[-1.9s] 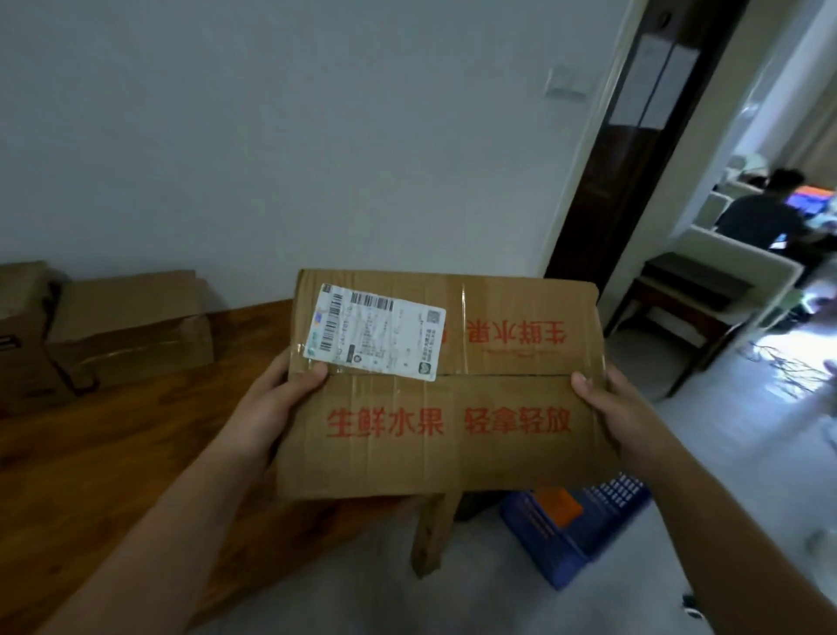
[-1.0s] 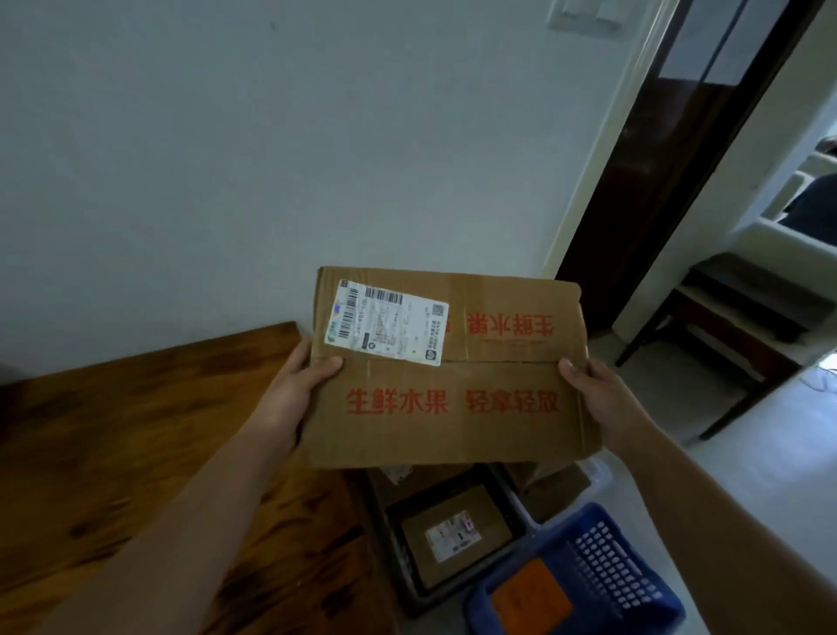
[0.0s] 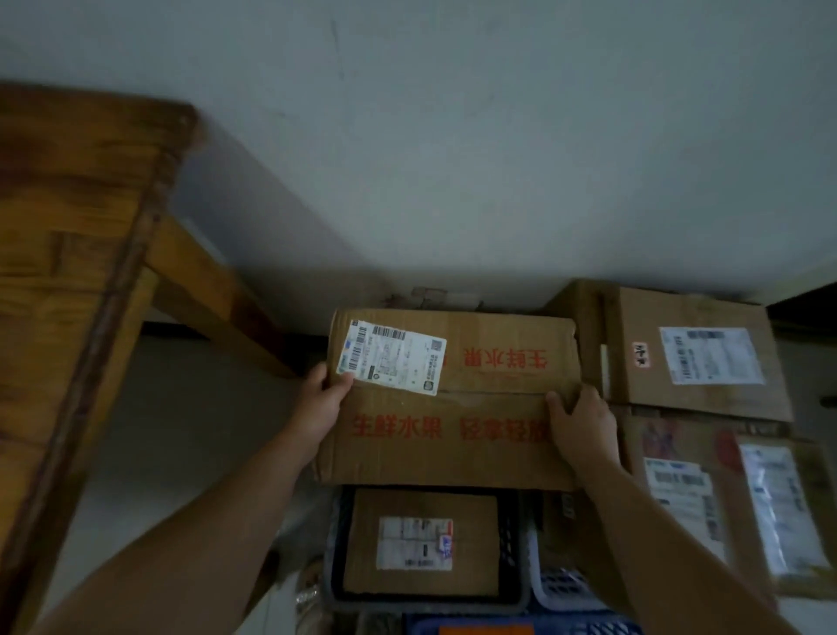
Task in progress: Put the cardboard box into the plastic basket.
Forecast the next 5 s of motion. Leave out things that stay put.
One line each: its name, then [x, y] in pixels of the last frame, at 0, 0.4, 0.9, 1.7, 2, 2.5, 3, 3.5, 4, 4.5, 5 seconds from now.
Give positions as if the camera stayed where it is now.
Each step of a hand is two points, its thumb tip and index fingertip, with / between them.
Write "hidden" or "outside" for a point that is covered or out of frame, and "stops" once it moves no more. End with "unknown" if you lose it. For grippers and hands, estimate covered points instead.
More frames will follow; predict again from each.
large cardboard box with red Chinese lettering: [452, 398] [437, 395] [443, 413] [428, 448] stops
left hand: [349, 367]/[350, 360] [340, 375]/[345, 370] [352, 389]/[355, 393] [356, 390]/[341, 371] [324, 445]/[302, 376] unknown
right hand: [554, 391]/[571, 393] [525, 388]/[555, 373] [517, 413]/[555, 399] [495, 425]/[535, 396] [505, 483]/[575, 432] unknown

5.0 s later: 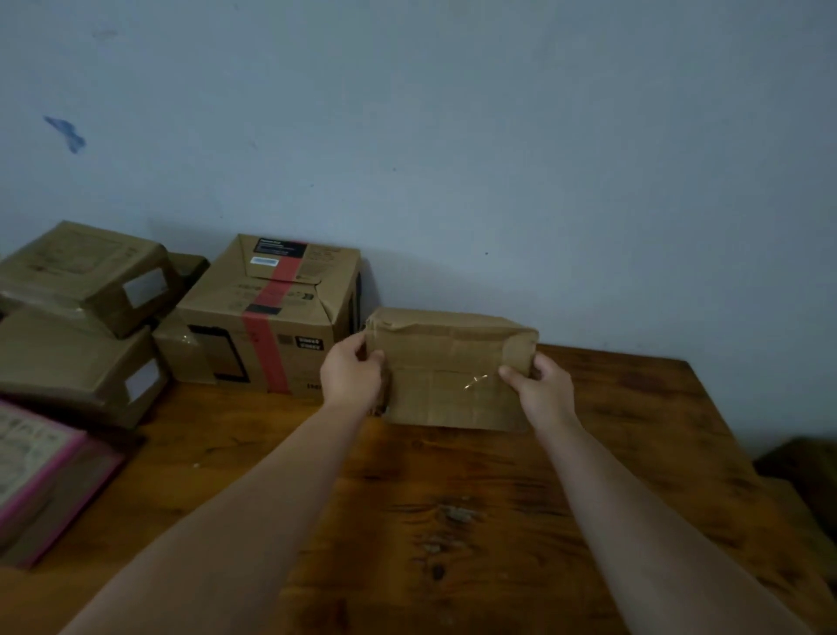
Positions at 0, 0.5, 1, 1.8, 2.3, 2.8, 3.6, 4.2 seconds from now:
small cardboard box with white label and handwriting: [452, 369] [458, 360] [457, 385] [457, 432] [575, 479] outside outside outside
left hand: [374, 347]/[372, 329] [392, 355]/[391, 329] [405, 360]/[399, 344] [362, 372]/[338, 397] [466, 468]/[425, 395] outside outside outside
right hand: [499, 367]/[505, 351] [518, 356]/[533, 353] [499, 385]/[531, 355] [554, 422]/[552, 422] [689, 520]/[725, 499] outside outside outside

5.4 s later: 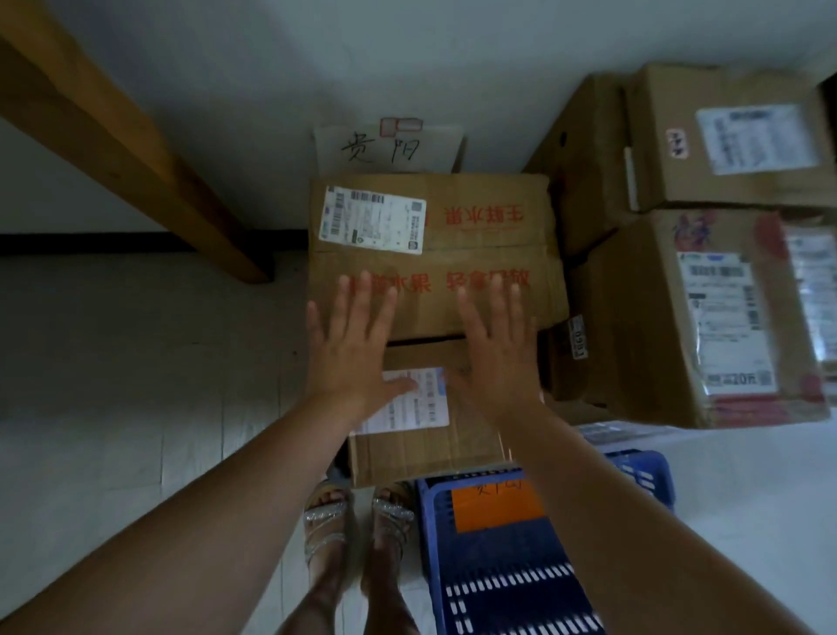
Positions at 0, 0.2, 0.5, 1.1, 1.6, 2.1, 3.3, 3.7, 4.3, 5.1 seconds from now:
small cardboard box with white label and handwriting: [429, 412] [429, 412] [429, 412] [429, 412] [429, 412] [429, 412] [410, 400] [410, 399] [420, 401] [420, 401]
left hand: [420, 373]/[386, 278] [412, 380]/[387, 282] [409, 381]/[390, 285] [418, 263]/[380, 197] [436, 390]/[422, 329] [411, 436]/[399, 389] [353, 383]/[342, 391] [355, 382]/[349, 391] [356, 368]/[318, 360] unknown
right hand: [440, 364]/[466, 280] [434, 374]/[449, 286] [436, 376]/[448, 289] [437, 258]/[452, 215] [444, 364]/[463, 319] [424, 411]/[432, 368] [468, 386]/[479, 385] [466, 385]/[479, 388] [485, 367]/[509, 355] outside/[802, 516]

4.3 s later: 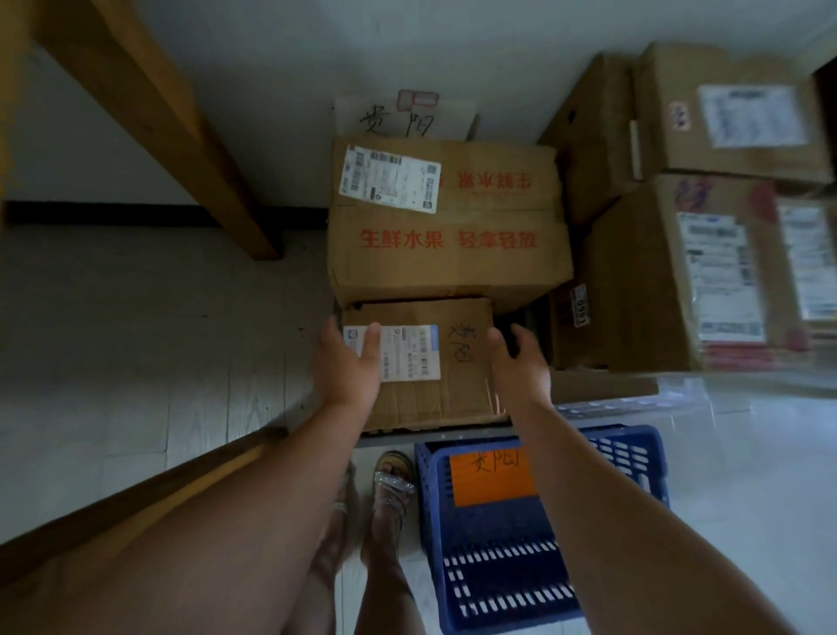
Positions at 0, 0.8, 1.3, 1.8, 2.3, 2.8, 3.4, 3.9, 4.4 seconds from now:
left hand: [370, 321]/[333, 316] [435, 373]/[268, 112] unknown
right hand: [495, 326]/[516, 320] outside/[806, 337] unknown

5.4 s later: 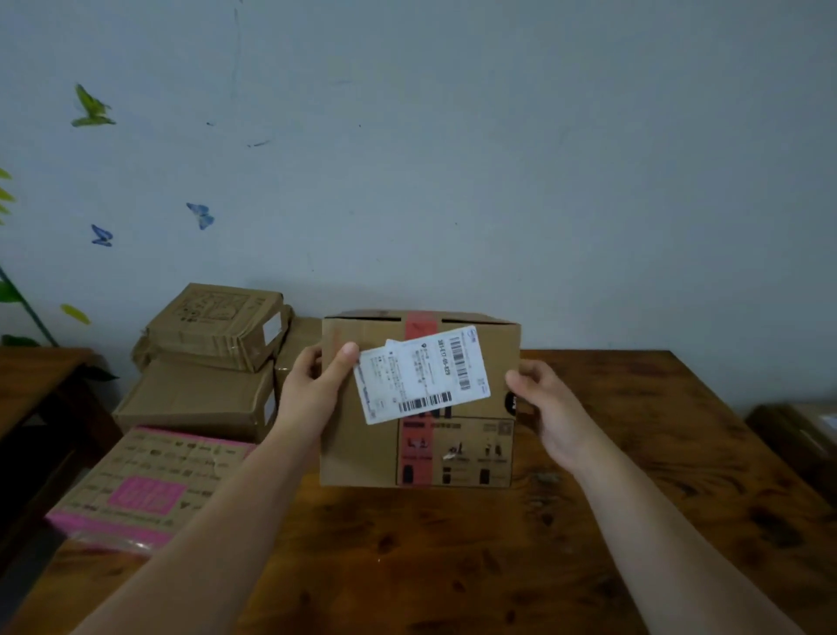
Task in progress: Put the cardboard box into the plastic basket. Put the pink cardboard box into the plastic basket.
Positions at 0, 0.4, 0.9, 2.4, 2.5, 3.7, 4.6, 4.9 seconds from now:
cardboard box with red tape stripe: [420, 399] [478, 404] [833, 560] outside outside outside outside outside
left hand: [356, 344]/[344, 344] [413, 368]/[399, 339] [796, 510]/[715, 441] outside outside outside outside outside
right hand: [500, 374]/[497, 364] [532, 403]/[548, 373] outside outside outside outside outside outside

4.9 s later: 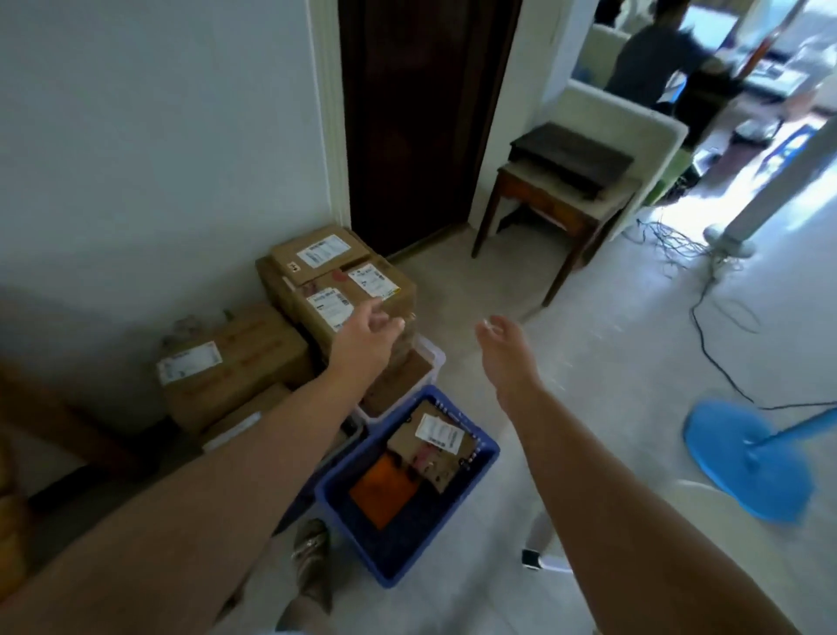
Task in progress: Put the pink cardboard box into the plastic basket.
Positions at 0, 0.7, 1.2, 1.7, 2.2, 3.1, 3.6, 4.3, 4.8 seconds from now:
right hand: [477, 320]/[487, 317] outside unknown

